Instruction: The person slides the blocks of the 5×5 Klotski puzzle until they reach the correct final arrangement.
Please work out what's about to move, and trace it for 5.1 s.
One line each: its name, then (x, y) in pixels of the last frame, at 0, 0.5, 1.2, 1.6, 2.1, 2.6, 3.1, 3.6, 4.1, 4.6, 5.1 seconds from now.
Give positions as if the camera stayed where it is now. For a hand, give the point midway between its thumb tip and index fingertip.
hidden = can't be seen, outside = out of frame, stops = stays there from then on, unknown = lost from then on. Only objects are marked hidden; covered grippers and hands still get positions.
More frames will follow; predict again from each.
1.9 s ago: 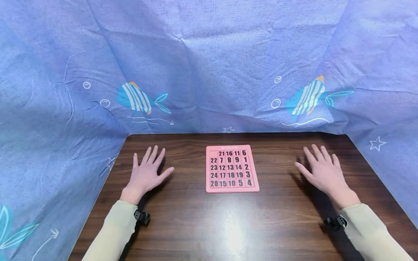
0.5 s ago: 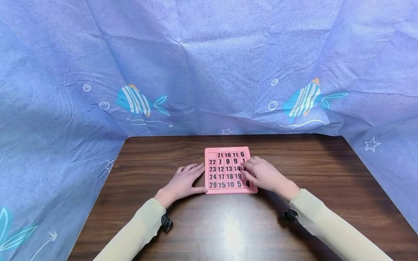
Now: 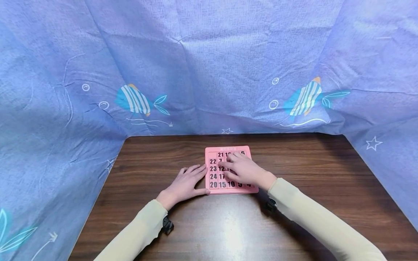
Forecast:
right hand: (222, 169) (216, 169) (217, 166) (218, 171) (218, 167) (220, 180) (220, 181) (218, 179) (218, 174) (218, 193) (218, 187)

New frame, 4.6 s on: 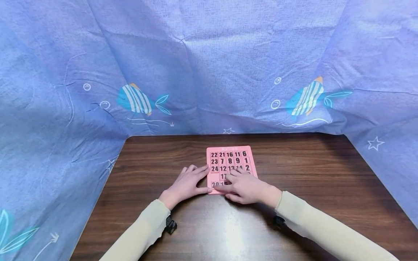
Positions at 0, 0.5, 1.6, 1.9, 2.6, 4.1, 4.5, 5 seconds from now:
pink tile number 20: (216, 185) (215, 178) stops
pink tile number 5: (242, 184) (242, 184) (242, 184) (242, 184) (242, 184) (241, 184) (235, 184) (233, 184)
right hand: (220, 193) (220, 187) (225, 192) (222, 192) (240, 194) (247, 194) (239, 194) (249, 191)

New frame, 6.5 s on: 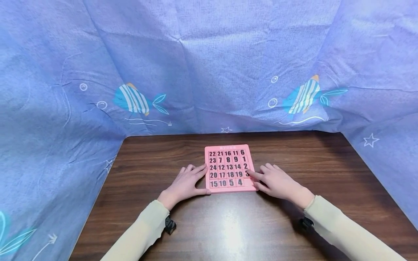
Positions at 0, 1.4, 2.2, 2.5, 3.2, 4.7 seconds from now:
pink tile number 3: (247, 174) (249, 182) stops
pink tile number 2: (246, 166) (246, 168) (248, 175) stops
pink tile number 1: (244, 159) (244, 159) (244, 159) (244, 159) (245, 160) (246, 167)
right hand: (251, 180) (251, 174) (252, 172) (251, 166) (250, 169) (247, 161)

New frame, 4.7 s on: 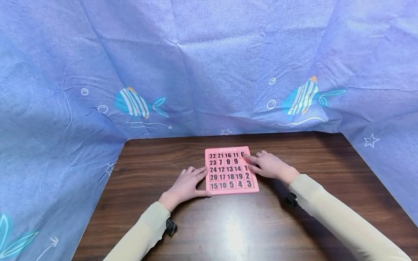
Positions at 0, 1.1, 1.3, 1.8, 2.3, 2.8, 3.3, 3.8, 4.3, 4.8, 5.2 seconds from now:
right hand: (247, 163) (241, 162) (239, 163) (246, 162) (237, 162) (232, 163) (238, 162) (225, 162) (228, 162) (228, 162) (216, 163)

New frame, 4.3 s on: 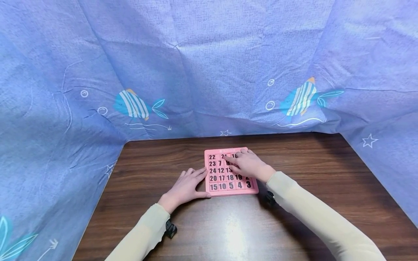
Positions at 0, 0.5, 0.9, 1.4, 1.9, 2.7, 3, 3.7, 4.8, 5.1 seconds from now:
right hand: (227, 163) (227, 163) (215, 164) (222, 164) (220, 166) (216, 165) (215, 164) (218, 178) (217, 179) (218, 187)

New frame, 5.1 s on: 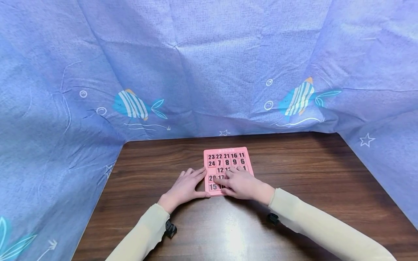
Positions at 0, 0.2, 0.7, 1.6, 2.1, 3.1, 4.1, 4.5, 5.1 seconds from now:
pink tile number 15: (213, 187) (213, 187) (213, 187) (213, 187) (213, 187) (213, 178) stops
pink tile number 10: (221, 186) (221, 186) (221, 186) (221, 186) (221, 186) (221, 186) (214, 187) stops
right hand: (217, 187) (218, 188) (218, 183) (218, 193) (219, 197) (220, 186) (218, 195) (226, 194) (237, 196)

